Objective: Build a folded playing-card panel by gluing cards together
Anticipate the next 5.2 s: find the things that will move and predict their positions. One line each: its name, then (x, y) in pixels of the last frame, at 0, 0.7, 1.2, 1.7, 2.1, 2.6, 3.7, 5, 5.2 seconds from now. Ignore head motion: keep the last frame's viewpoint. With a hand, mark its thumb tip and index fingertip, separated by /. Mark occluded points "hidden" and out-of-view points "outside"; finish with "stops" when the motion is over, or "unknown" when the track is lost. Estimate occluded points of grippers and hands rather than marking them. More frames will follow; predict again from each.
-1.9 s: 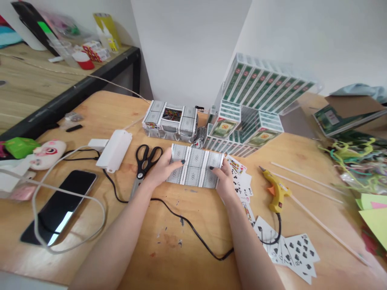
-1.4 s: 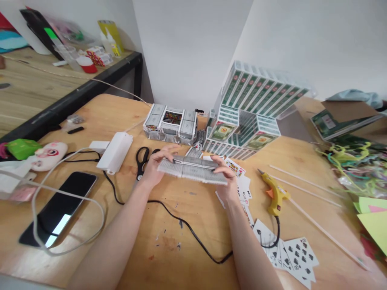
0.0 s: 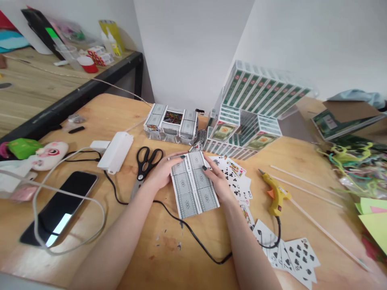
left hand: (184, 159)/(186, 154) (188, 162)/(188, 159) (187, 164)/(186, 165) (186, 163)/(187, 165) (186, 163)/(187, 165) (190, 165)/(192, 161) (191, 165)/(191, 163) (195, 168)/(192, 164) (195, 169)/(193, 165)
right hand: (205, 169)/(203, 155) (202, 167)/(205, 153) (202, 169)/(203, 155) (201, 169)/(203, 155) (201, 170)/(203, 156) (205, 166)/(204, 155) (205, 165)/(201, 160) (209, 166)/(210, 170) (210, 167)/(212, 173)

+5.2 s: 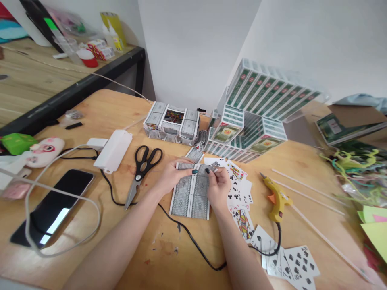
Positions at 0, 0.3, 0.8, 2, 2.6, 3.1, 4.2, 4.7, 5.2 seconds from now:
glued playing-card panel: (192, 190) (192, 189) (193, 191) (192, 191) (191, 185) (194, 181) (194, 184) (185, 164) (190, 171)
left hand: (195, 171)/(194, 167) (196, 172)/(199, 167) (199, 177)/(202, 176) (192, 162)/(190, 164) (187, 157)/(184, 160) (189, 162)/(187, 152) (188, 162)/(188, 153) (166, 153)/(156, 150) (180, 157)/(179, 154)
right hand: (211, 170)/(212, 176) (211, 169)/(212, 176) (218, 169)/(207, 170) (205, 167)/(203, 167) (200, 170)/(200, 167) (208, 167)/(215, 155) (208, 168)/(215, 155) (203, 174)/(204, 163) (213, 167)/(210, 160)

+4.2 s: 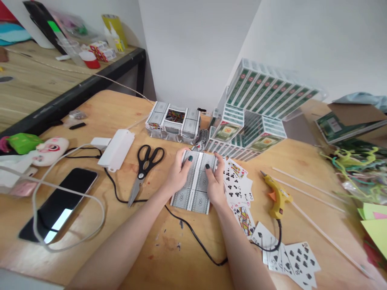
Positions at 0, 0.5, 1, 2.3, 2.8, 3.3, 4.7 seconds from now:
glued playing-card panel: (195, 181) (187, 162) (192, 169) (200, 165) (203, 169) (196, 167) (195, 173)
left hand: (190, 160)/(189, 151) (168, 151)/(158, 148) (181, 155)/(180, 152) (182, 155)/(185, 151) (183, 157)/(186, 156) (183, 159)/(188, 159) (187, 159)/(186, 144)
right hand: (209, 166)/(216, 153) (204, 171)/(205, 161) (214, 165)/(211, 158) (191, 180)/(192, 166) (196, 178)/(195, 169) (205, 169)/(206, 160) (207, 166)/(216, 153)

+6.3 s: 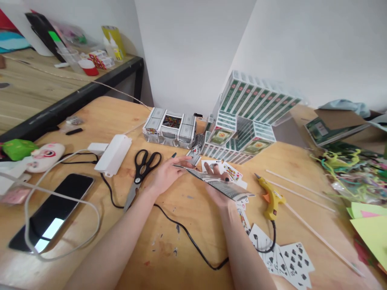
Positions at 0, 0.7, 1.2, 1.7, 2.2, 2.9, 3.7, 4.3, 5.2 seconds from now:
glued playing-card panel: (216, 182) (188, 179) (188, 191) (187, 192) (190, 167) (188, 175) (193, 170) stops
left hand: (176, 156)/(190, 158) (184, 165)/(183, 149) (188, 167)/(188, 161) (188, 166)/(188, 160) (172, 162)/(178, 156) (185, 166)/(182, 157) (184, 167)/(185, 161) (188, 172)/(187, 161) (178, 169)/(183, 160)
right hand: (229, 177)/(214, 179) (209, 169)/(208, 158) (204, 171)/(205, 162) (205, 170)/(206, 165) (212, 167)/(221, 170) (202, 170)/(202, 163) (201, 173)/(201, 165) (200, 172)/(203, 162) (207, 176)/(206, 169)

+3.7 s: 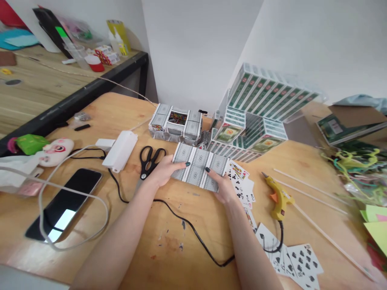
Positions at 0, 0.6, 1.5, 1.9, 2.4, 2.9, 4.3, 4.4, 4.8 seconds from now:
glued playing-card panel: (199, 168) (201, 167) (201, 167) (190, 164) (194, 166) (198, 170) (193, 184) (194, 184) (193, 181)
left hand: (190, 165)/(191, 158) (193, 169)/(192, 159) (183, 167)/(189, 157) (175, 165)/(173, 164) (169, 148)/(178, 137) (188, 161)/(189, 161) (191, 162)/(187, 147) (191, 162)/(188, 148) (186, 157)/(185, 147)
right hand: (207, 170)/(207, 163) (206, 170)/(209, 160) (213, 174)/(212, 167) (224, 161)/(208, 162) (211, 170)/(212, 164) (214, 164)/(211, 164) (210, 169)/(217, 157) (210, 169)/(217, 157) (203, 171)/(216, 154)

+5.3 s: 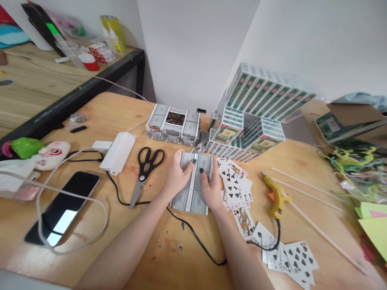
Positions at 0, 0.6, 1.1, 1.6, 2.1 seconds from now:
glued playing-card panel: (192, 183) (191, 184) (189, 182) (183, 186) (178, 192)
left hand: (192, 163)/(185, 152) (183, 174)/(183, 164) (184, 174)/(177, 159) (183, 177)/(183, 172) (181, 176)/(182, 166)
right hand: (203, 171)/(215, 156) (206, 171)/(213, 159) (199, 181)/(207, 166) (214, 169)/(229, 162) (223, 167)/(221, 174)

